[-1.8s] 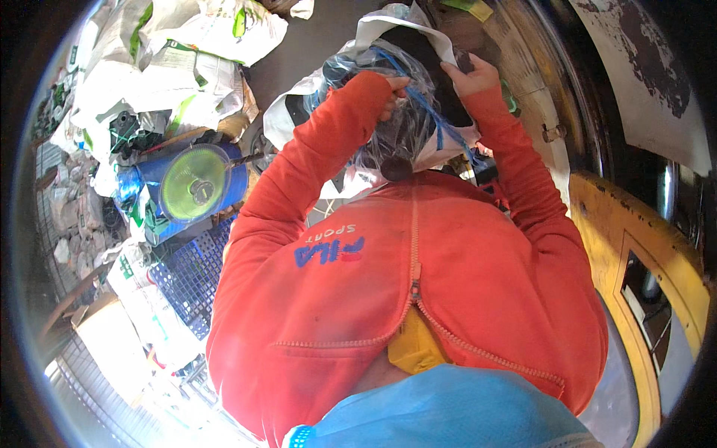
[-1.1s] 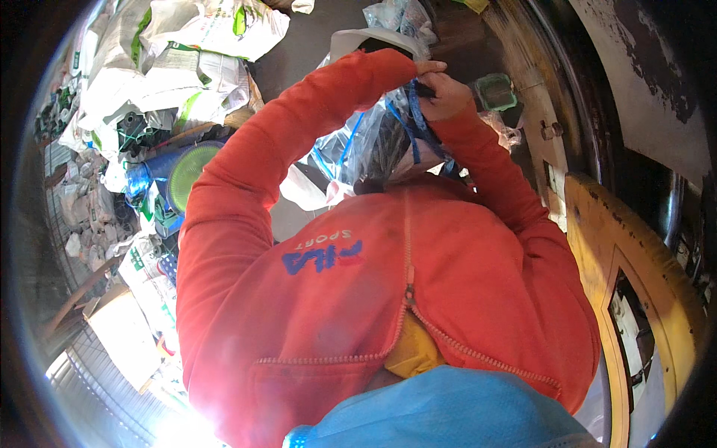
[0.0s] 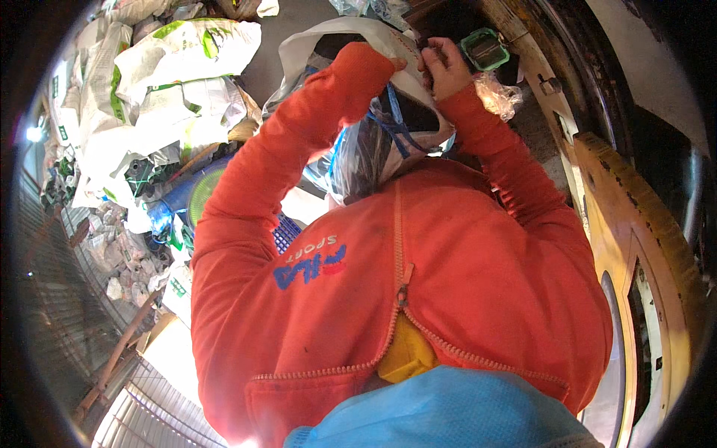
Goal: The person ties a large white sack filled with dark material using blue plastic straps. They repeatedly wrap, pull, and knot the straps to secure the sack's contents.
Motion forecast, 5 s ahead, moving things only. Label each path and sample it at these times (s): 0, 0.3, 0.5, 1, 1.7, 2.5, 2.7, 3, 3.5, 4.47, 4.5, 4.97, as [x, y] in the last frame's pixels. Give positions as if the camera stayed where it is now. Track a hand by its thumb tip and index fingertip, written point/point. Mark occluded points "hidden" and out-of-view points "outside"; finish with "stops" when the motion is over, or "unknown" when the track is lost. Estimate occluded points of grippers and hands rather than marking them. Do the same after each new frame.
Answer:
large white sack filled with dark material: [375, 112] [380, 108] [379, 106] [376, 107] [378, 109] [377, 113] [375, 112] [378, 115] [372, 112] [264, 137] [264, 137] [336, 101]
blue plastic strap: [394, 121] [394, 121] [394, 121] [394, 121] [394, 121] [394, 121] [394, 121] [394, 121] [394, 121] [287, 38] [274, 23] [300, 45]
small dark-handled knife: [423, 50] [423, 54] [411, 53] [395, 59] [415, 64] [416, 57] [423, 61] [548, 163] [579, 192] hidden hidden hidden
left hand: [396, 78]/[398, 68] [392, 59]/[389, 60] [388, 59]/[388, 58] [388, 61]/[390, 58] [389, 59]/[389, 51] [392, 57]/[392, 55] [392, 53]/[391, 52] [397, 41]/[385, 41] [400, 37]/[388, 37] [185, 121]/[200, 114] [182, 120]/[197, 114] [202, 108]/[210, 104]
right hand: [422, 54]/[421, 46] [428, 58]/[426, 47] [416, 58]/[415, 47] [408, 61]/[400, 53] [423, 70]/[416, 60] [424, 63]/[415, 57] [428, 63]/[421, 50] [539, 163]/[545, 155] [578, 190]/[578, 189] [552, 7]/outside outside [441, 11]/[439, 10]

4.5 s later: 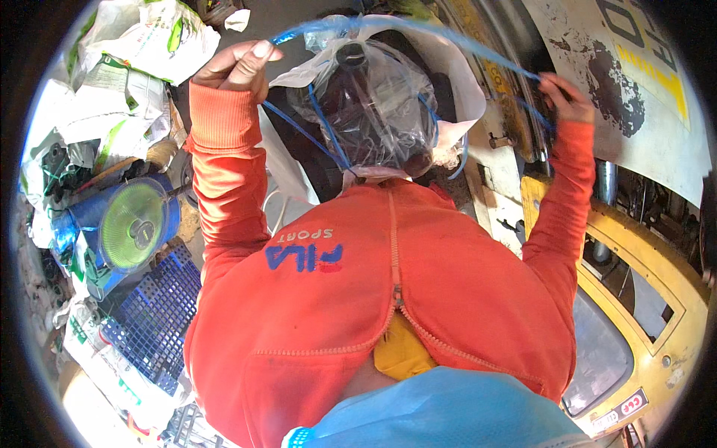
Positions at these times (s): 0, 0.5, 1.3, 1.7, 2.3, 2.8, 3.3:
large white sack filled with dark material: [370, 112] [369, 118] [388, 117] [375, 119] [382, 113] [391, 108] [399, 108]
blue plastic strap: [414, 26] [350, 54] [390, 59] [380, 48] [397, 31] [407, 35] [414, 55]
left hand: [269, 42]/[278, 50] [276, 50]/[274, 55] [356, 44]/[344, 42] [327, 40]/[317, 41] [346, 39]/[336, 35] [342, 33]/[335, 35] [379, 40]/[364, 39]
right hand: [545, 85]/[545, 78] [450, 72]/[447, 71] [443, 60]/[442, 65] [449, 80]/[453, 76] [464, 78]/[465, 76] [489, 80]/[485, 77] [484, 68]/[478, 68]

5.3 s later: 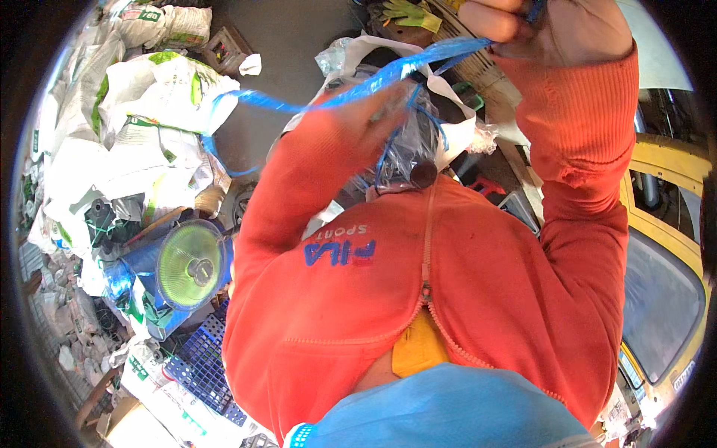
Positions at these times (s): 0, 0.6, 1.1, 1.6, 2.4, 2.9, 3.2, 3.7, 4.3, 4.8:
large white sack filled with dark material: [398, 125] [398, 125] [398, 125] [398, 125] [384, 142] [346, 151] [356, 145] [357, 152] [362, 164] [369, 157]
blue plastic strap: [387, 76] [454, 83] [403, 115] [378, 91] [380, 97] [293, 160] [313, 172] [321, 183] [314, 203] [316, 204]
small dark-handled knife: hidden hidden hidden hidden [457, 170] [434, 159] [435, 156] [323, 156] [306, 171] [295, 181]
left hand: [345, 169]/[348, 152] [420, 69]/[409, 85] [401, 99]/[397, 100] [359, 126]/[370, 118] [358, 126]/[369, 115] [259, 176]/[257, 190] [286, 178]/[283, 179] [302, 197]/[301, 195] [301, 194]/[300, 203] [300, 193]/[301, 202]
right hand: outside [534, 15]/[521, 13] [438, 94]/[452, 79] [498, 133]/[507, 124] [448, 179]/[459, 149] [418, 167]/[422, 141] [418, 165]/[422, 137] [339, 169]/[329, 154] [306, 192]/[309, 176] [308, 188]/[311, 173]

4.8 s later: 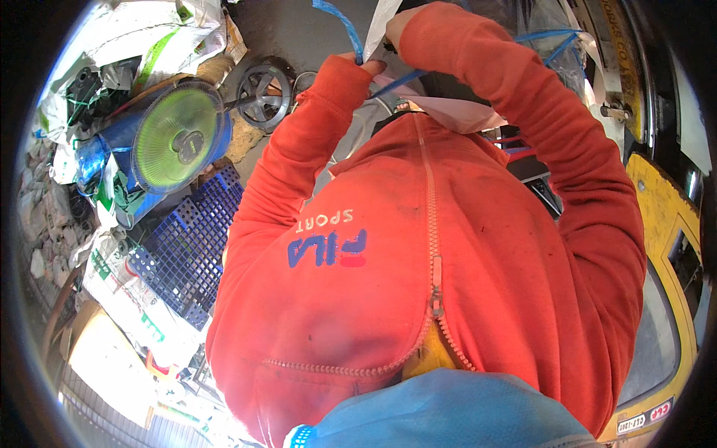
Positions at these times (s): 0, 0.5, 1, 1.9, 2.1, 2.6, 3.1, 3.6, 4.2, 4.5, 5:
large white sack filled with dark material: [482, 62] [483, 57] [479, 60] [464, 51] [465, 50] [476, 49] [476, 49] [476, 49] [451, 52] [439, 54] [432, 55]
blue plastic strap: [394, 84] [392, 86] [402, 74] [417, 29] [419, 31] [418, 67] outside [616, 107] [419, 11] [453, 101] [451, 105]
small dark-handled knife: [388, 44] [401, 42] [417, 40] [583, 196] [592, 196] hidden hidden hidden hidden hidden hidden
left hand: [382, 62]/[372, 75] [382, 62]/[373, 75] [379, 59]/[371, 68] [341, 60]/[340, 63] [349, 64]/[342, 65] [318, 44]/[333, 72] [405, 88]/[421, 18] [515, 104]/[524, 105] [464, 161]/[479, 148] [457, 173]/[468, 152] [464, 151]/[472, 158]
right hand: [407, 59]/[410, 44] [405, 58]/[398, 48] [449, 47]/[431, 26] [590, 195]/[586, 192] [593, 194]/[591, 191] [586, 130]/[591, 112] [432, 49]/[416, 47] unknown

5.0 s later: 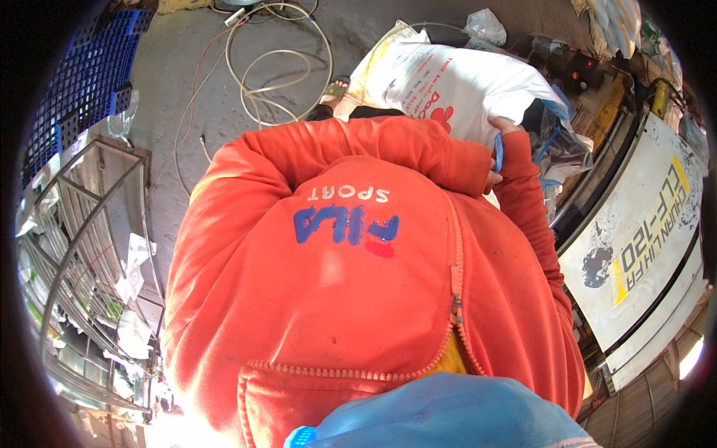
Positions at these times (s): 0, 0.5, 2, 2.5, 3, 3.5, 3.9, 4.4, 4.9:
large white sack filled with dark material: [470, 95] [471, 92] [485, 105] [476, 97] [471, 93] [471, 89] [478, 92] [480, 100] [480, 116]
blue plastic strap: [499, 151] [496, 146] [510, 120] [502, 120] [497, 114] [485, 110] [471, 118] [481, 101] [517, 88]
left hand: [497, 188]/[484, 192] [494, 181]/[481, 190] [494, 142]/[483, 157] [514, 137]/[494, 146] [475, 143]/[472, 149] [481, 124]/[468, 136] [469, 111]/[467, 100] [477, 86]/[474, 85] [490, 109]/[492, 94]
right hand: [493, 118]/[484, 117] [493, 105]/[489, 100] [555, 125]/[558, 120] [489, 124]/[493, 120] [482, 128]/[489, 120] [477, 110]/[482, 102] [468, 89]/[471, 81] [531, 95]/[530, 84] [540, 56]/[529, 48]

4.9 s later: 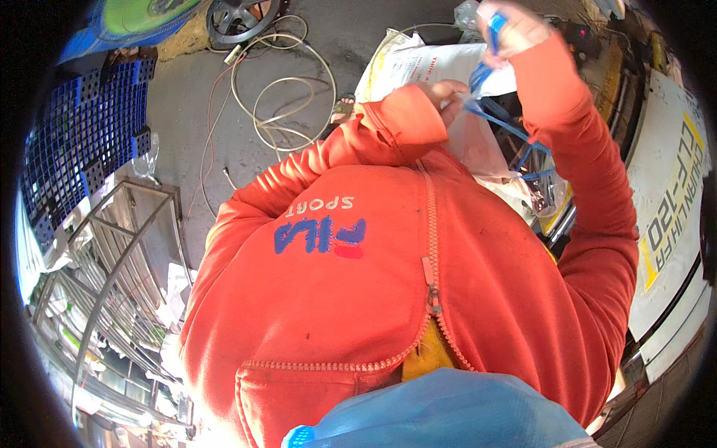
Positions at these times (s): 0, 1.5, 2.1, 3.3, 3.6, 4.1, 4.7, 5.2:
large white sack filled with dark material: [470, 112] [565, 167] [569, 161] [538, 155] [532, 159] [533, 162] [534, 162] [531, 169]
blue plastic strap: [482, 76] [582, 165] [589, 178] [555, 161] [557, 162] [555, 156] [576, 167] [573, 164]
small dark-handled knife: hidden hidden hidden hidden hidden [467, 239] [522, 195] [538, 197]
left hand: [462, 104]/[461, 89] [587, 148]/[578, 155] [589, 174]/[576, 179] [549, 174]/[541, 165] [553, 170]/[545, 158] [548, 163]/[537, 154] [539, 198]/[539, 175] [537, 182]/[537, 174]
right hand: [494, 36]/[483, 30] [522, 195]/[541, 190] [526, 195]/[543, 187] [515, 202]/[540, 208] [483, 246]/[484, 245] [480, 238]/[475, 233] [525, 196]/[525, 190] [536, 201]/[539, 194]

